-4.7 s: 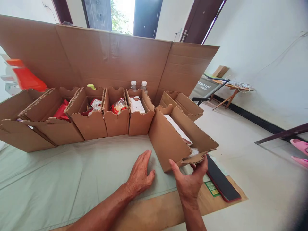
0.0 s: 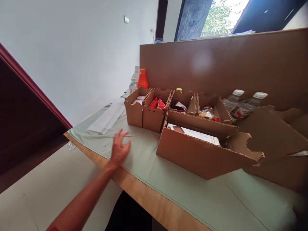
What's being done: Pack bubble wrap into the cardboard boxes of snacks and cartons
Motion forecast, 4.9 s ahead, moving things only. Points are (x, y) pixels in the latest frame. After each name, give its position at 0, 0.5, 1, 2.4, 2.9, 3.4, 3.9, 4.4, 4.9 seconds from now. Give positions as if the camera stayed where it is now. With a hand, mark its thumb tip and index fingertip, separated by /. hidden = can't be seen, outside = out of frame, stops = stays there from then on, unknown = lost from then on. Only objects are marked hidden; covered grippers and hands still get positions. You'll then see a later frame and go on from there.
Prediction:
bubble wrap strip: (110, 117) (111, 116) (117, 135) (208, 205) (204, 208) (146, 172) (139, 151) (136, 151) (135, 153)
left hand: (128, 141)/(129, 133) (102, 127)/(99, 124) (134, 149)/(133, 154) (162, 182)/(166, 182) (147, 173)/(147, 173) (136, 137)/(138, 126) (133, 166)/(135, 154) (133, 176)/(135, 160) (130, 169)/(133, 163)

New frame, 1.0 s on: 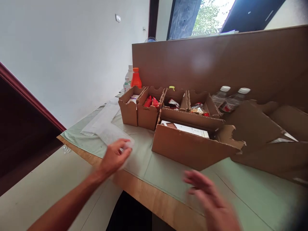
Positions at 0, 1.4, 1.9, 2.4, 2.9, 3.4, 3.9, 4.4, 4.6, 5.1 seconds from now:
bubble wrap strip: (112, 133) (198, 194) (194, 196) (141, 168) (136, 149) (133, 149) (132, 151) (136, 159) (136, 165) (137, 162)
left hand: (130, 147)/(129, 152) (159, 176)/(162, 176) (144, 169)/(143, 169) (132, 135)/(133, 124) (130, 164)/(132, 152) (130, 173)/(131, 157) (127, 167)/(130, 160) (130, 169)/(132, 162) (131, 181)/(135, 170) (125, 169)/(124, 159)
right hand: (194, 188)/(191, 168) outside (247, 223)/(248, 228) (148, 204)/(143, 193) (151, 168)/(151, 155) (146, 172)/(137, 171) (143, 174)/(136, 169) (143, 178)/(139, 168) (144, 182)/(138, 173) (145, 173)/(141, 166)

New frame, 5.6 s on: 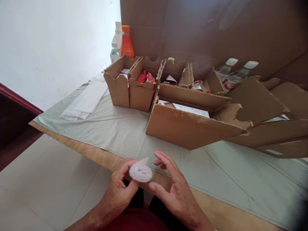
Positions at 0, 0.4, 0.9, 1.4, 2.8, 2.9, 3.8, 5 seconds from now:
cardboard box with white and brown carton: (190, 119) (190, 119) (190, 119) (190, 119) (205, 137) (234, 152) (256, 154) (236, 112)
bubble wrap strip: (141, 171) (172, 190) (242, 116) (220, 128) (288, 179) (288, 179) (288, 179) hidden
left hand: (139, 176)/(142, 165) (155, 187)/(162, 171) (149, 128)/(146, 123) (153, 133)/(154, 128) (169, 144)/(163, 125) (187, 145)/(184, 126) (217, 171)/(209, 146) (206, 159)/(197, 141)
right hand: (150, 181)/(152, 155) (191, 195)/(186, 189) (261, 110)/(259, 98) (227, 124)/(224, 132) (230, 169)/(227, 160) (248, 190)/(246, 185) (243, 186)/(249, 188) (210, 142)/(207, 135)

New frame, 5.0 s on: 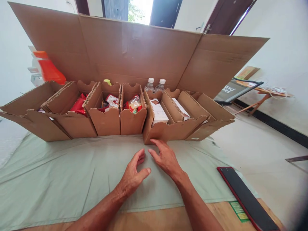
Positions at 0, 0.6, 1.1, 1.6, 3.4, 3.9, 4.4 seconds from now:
cardboard box with white and brown carton: (161, 117) (154, 105) stops
cardboard box with rice cracker bag: (133, 110) (133, 110) (151, 157) (175, 176) (155, 140) stops
left hand: (149, 169)/(144, 150) (142, 158)/(141, 151) (84, 174)/(81, 159) (129, 197)/(124, 167) (9, 220)/(30, 193) outside (9, 190)/(30, 185)
right hand: (153, 148)/(151, 142) (136, 122)/(134, 108) (175, 198)/(162, 188) unknown

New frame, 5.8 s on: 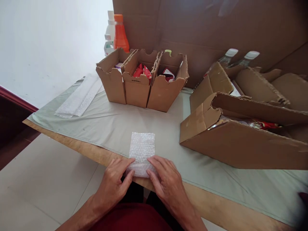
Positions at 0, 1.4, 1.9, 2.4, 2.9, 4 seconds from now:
cardboard box with rice cracker bag: (245, 133) (245, 133) (254, 150) (249, 153) (243, 141) (214, 141)
bubble wrap strip: (141, 154) (191, 200) (228, 185) (262, 171) (293, 159) hidden
right hand: (153, 170)/(147, 163) (186, 203)/(181, 192) unknown

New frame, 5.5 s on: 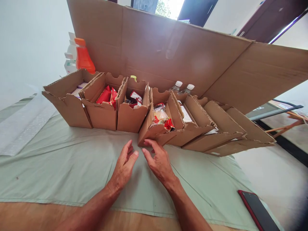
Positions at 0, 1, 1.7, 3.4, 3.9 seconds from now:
cardboard box with rice cracker bag: (161, 120) (159, 107) stops
cardboard box with dark red snack bags: (133, 106) (133, 116) (168, 180) (166, 140) (166, 140)
left hand: (137, 150)/(132, 141) (112, 146)/(108, 137) (127, 192)/(121, 167) (63, 174)/(72, 161) (2, 135)/outside
right hand: (144, 150)/(142, 141) (139, 128)/(135, 128) (192, 226)/(191, 202) unknown

